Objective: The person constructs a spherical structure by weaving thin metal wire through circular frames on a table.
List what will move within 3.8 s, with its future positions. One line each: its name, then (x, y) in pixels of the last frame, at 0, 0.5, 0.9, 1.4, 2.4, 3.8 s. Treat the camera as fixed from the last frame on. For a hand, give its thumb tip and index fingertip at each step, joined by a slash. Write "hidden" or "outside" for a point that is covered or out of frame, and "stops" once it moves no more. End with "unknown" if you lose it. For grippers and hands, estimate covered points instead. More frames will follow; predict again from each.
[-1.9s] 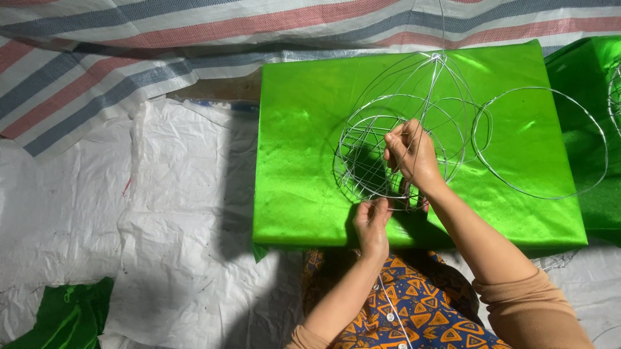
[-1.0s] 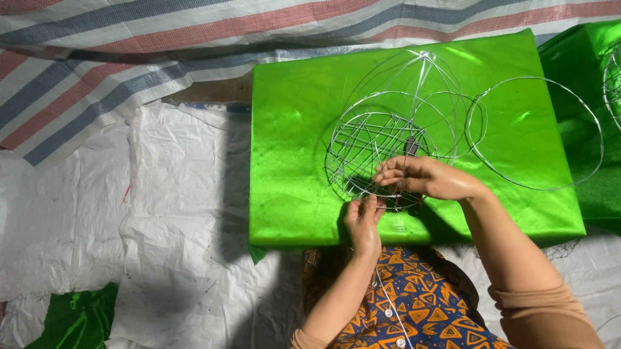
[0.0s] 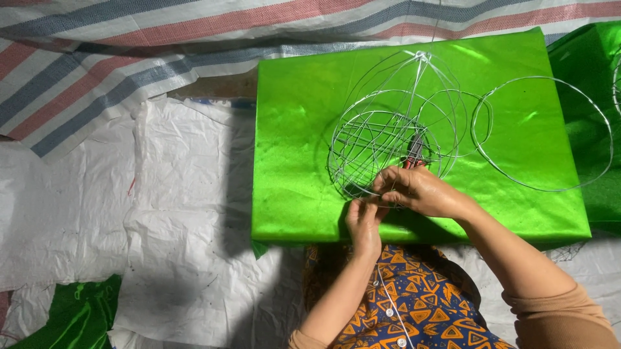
spherical wire cage frame with long wire tail: (391, 143) (389, 148) (388, 146) (389, 152) (390, 158) (385, 158)
left hand: (375, 198)/(374, 199) (376, 212)/(377, 198) (378, 208)/(372, 191) (378, 202)/(381, 199) (371, 200)/(379, 196) (381, 199)/(374, 175)
right hand: (382, 200)/(378, 188) (388, 208)/(374, 197) (389, 202)/(369, 193) (375, 184)/(358, 159) (378, 148)/(373, 164) (373, 148)/(384, 170)

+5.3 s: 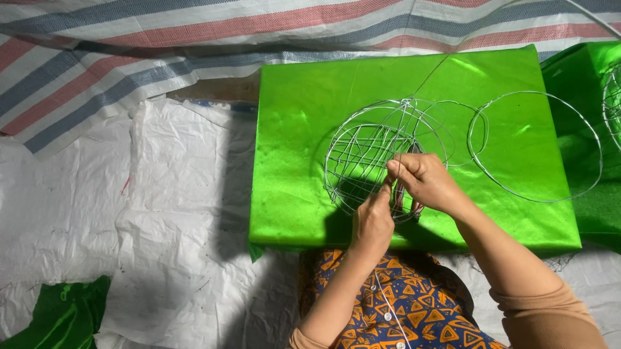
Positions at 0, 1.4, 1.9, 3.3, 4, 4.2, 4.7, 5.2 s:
left hand: (384, 201)/(389, 188) (363, 218)/(361, 210) (372, 222)/(371, 215) (383, 206)/(372, 187) (404, 158)/(393, 148) (405, 142)/(385, 91) (389, 143)/(398, 92) (379, 150)/(389, 101)
right hand: (388, 166)/(395, 183) (387, 181)/(377, 180) (381, 177)/(374, 189) (393, 189)/(391, 196) (389, 195)/(392, 203) (389, 194)/(387, 200) (397, 188)/(392, 177) (396, 186)/(388, 175)

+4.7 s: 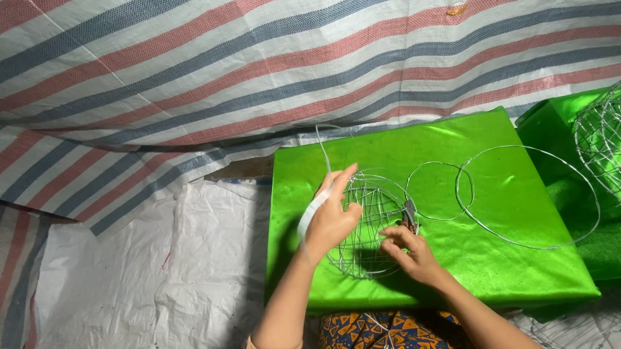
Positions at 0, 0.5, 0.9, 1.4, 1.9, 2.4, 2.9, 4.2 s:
spherical wire cage frame with long wire tail: (367, 223) (359, 226) (356, 228) (356, 231) (354, 230) (348, 230) (352, 233) (356, 229)
left hand: (354, 208)/(357, 168) (346, 215)/(351, 175) (346, 214)/(349, 176) (347, 216)/(348, 181) (346, 212)/(344, 189) (344, 207)/(346, 175) (342, 209)/(344, 184) (340, 201)/(338, 177)
right hand: (386, 246)/(381, 235) (383, 243)/(375, 234) (368, 228)/(361, 212) (357, 177)/(355, 165) (332, 163)/(334, 166) (368, 241)/(364, 218) (381, 282)/(380, 273) (380, 282)/(381, 277)

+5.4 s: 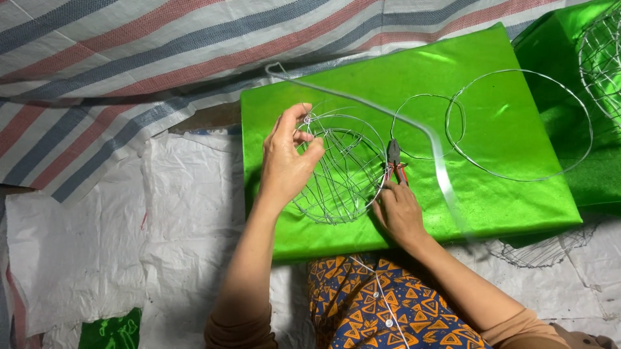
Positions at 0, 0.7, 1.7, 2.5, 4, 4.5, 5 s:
left hand: (314, 146)/(308, 111) (340, 144)/(300, 104) (384, 219)/(387, 204) (348, 226)/(355, 211) (366, 215)/(365, 205) (364, 212)/(366, 209) (357, 213)/(359, 210)
right hand: (371, 201)/(381, 198) (371, 204)/(377, 198) (377, 206)/(382, 205) (373, 206)/(382, 204) (365, 216)/(365, 213) (374, 210)/(372, 203) (350, 191)/(354, 182)

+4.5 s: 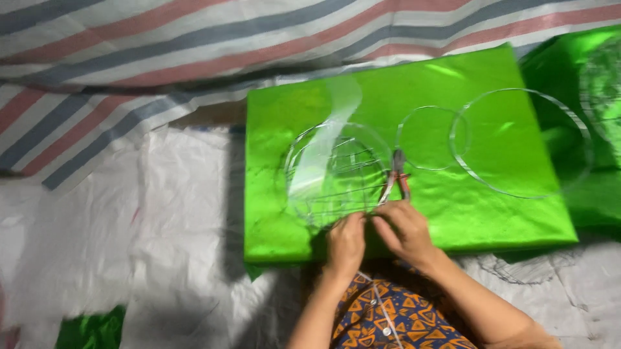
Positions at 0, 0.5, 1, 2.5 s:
spherical wire cage frame with long wire tail: (337, 175) (331, 178) (329, 178) (326, 183)
left hand: (363, 220)/(365, 218) (355, 221)/(358, 218) (354, 222)/(358, 224) (352, 229)/(350, 208)
right hand: (372, 219)/(371, 212) (351, 199)/(356, 191) (361, 196)/(355, 188) (314, 96)/(314, 105)

